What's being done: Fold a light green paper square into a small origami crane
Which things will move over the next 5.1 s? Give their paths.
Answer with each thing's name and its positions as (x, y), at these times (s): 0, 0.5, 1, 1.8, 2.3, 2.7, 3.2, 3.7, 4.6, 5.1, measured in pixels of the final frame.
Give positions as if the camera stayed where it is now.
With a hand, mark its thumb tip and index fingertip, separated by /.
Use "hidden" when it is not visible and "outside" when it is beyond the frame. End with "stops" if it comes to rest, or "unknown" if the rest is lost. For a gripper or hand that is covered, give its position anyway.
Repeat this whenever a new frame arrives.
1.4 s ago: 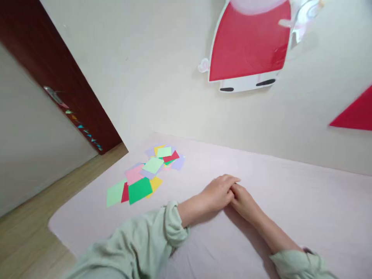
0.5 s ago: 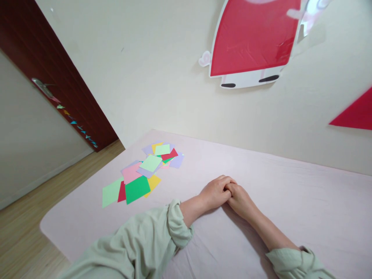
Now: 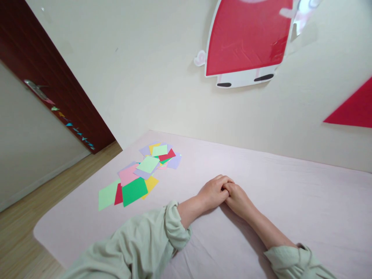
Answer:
small light green paper square: (160, 150) (160, 150) (162, 150) (162, 146) (229, 189) (228, 189) (230, 197) stops
left hand: (226, 192)/(236, 186) (228, 194)/(238, 187) (163, 154)/(157, 149) (159, 147)/(163, 146) (225, 197)/(230, 192) (215, 192)/(216, 194) (218, 194)/(220, 184) (219, 195)/(221, 194) (219, 195)/(220, 193) (221, 200)/(227, 197)
right hand: (223, 194)/(218, 195) (224, 194)/(218, 195) (221, 187)/(215, 190) (222, 187)/(217, 190) (260, 188)/(252, 185) (233, 199)/(230, 199) (238, 200)/(238, 203) (236, 197)/(237, 200) (237, 197)/(237, 199) (237, 198)/(237, 194)

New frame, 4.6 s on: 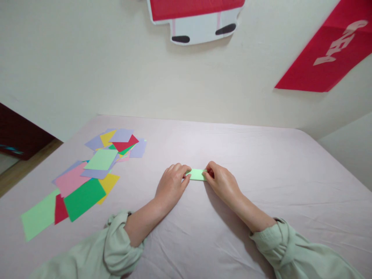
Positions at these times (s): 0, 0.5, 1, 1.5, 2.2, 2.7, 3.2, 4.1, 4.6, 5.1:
left hand: (189, 176)/(191, 174) (191, 181)/(197, 176) (199, 195)/(204, 181) stops
right hand: (206, 173)/(207, 175) (207, 174)/(206, 171) (207, 174)/(206, 171) (207, 173)/(206, 171) (207, 174)/(206, 171) (208, 173)/(207, 171) (208, 173)/(207, 171) (215, 175)/(210, 173) (214, 189)/(205, 182) (212, 190)/(205, 182)

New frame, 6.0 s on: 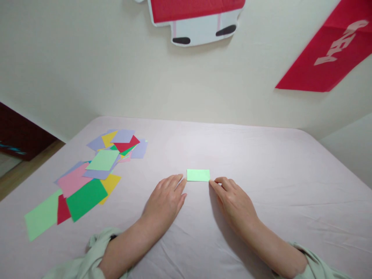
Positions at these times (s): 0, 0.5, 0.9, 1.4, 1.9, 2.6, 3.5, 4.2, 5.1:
small light green paper square: (198, 175) (198, 172) (200, 147) (196, 148) (198, 148) (200, 150) stops
left hand: (183, 193)/(187, 180) (189, 180)/(191, 170) (199, 146)/(195, 150) (196, 146)/(191, 150) (197, 150)/(195, 154) (198, 151)/(199, 156) (198, 151)/(198, 155) (197, 152)/(199, 155) (197, 152)/(195, 154)
right hand: (219, 191)/(210, 186) (210, 175)/(207, 175) (204, 153)/(205, 153) (205, 148)/(200, 145) (201, 150)/(203, 157) (201, 151)/(205, 158) (201, 151)/(204, 156) (201, 150)/(203, 154) (201, 151)/(202, 153)

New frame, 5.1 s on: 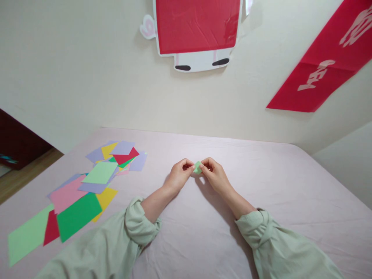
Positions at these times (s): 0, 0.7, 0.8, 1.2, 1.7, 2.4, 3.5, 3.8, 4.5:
left hand: (195, 167)/(194, 169) (193, 163)/(189, 163) (193, 163)/(189, 163) (196, 165)/(193, 164) (198, 167)/(194, 166) (201, 171)/(196, 171) (195, 169)/(196, 164) (195, 170)/(196, 172) (191, 167)/(191, 169)

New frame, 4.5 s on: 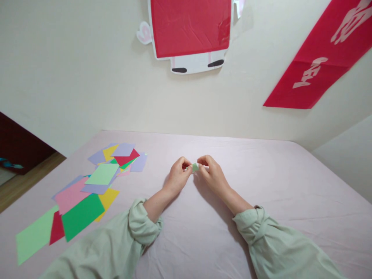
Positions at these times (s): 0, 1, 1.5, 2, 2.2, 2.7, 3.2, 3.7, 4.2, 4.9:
left hand: (191, 166)/(191, 168) (184, 164)/(186, 164) (194, 166)/(194, 169) (194, 168)/(196, 170) (193, 168)/(195, 170) (188, 163)/(187, 164) (189, 162)/(186, 162) (190, 161)/(188, 162) stops
right hand: (202, 166)/(200, 164) (207, 163)/(206, 164) (200, 166)/(200, 168) (200, 169)/(198, 170) (202, 168)/(200, 168) (212, 162)/(210, 162) (203, 165)/(197, 161) (199, 167)/(197, 165) (199, 168)/(195, 166) (201, 168)/(196, 162)

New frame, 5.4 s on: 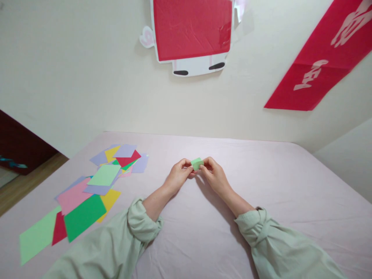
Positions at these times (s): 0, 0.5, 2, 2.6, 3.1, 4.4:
left hand: (196, 166)/(193, 167) (194, 165)/(190, 166) (198, 170)/(196, 171) (200, 174)/(199, 170) (199, 170)/(196, 173) (198, 171)/(196, 174)
right hand: (202, 167)/(200, 168) (203, 167)/(201, 159) (200, 165)/(203, 168) (203, 164)/(205, 167) (201, 164)/(204, 168) (200, 166)/(202, 169)

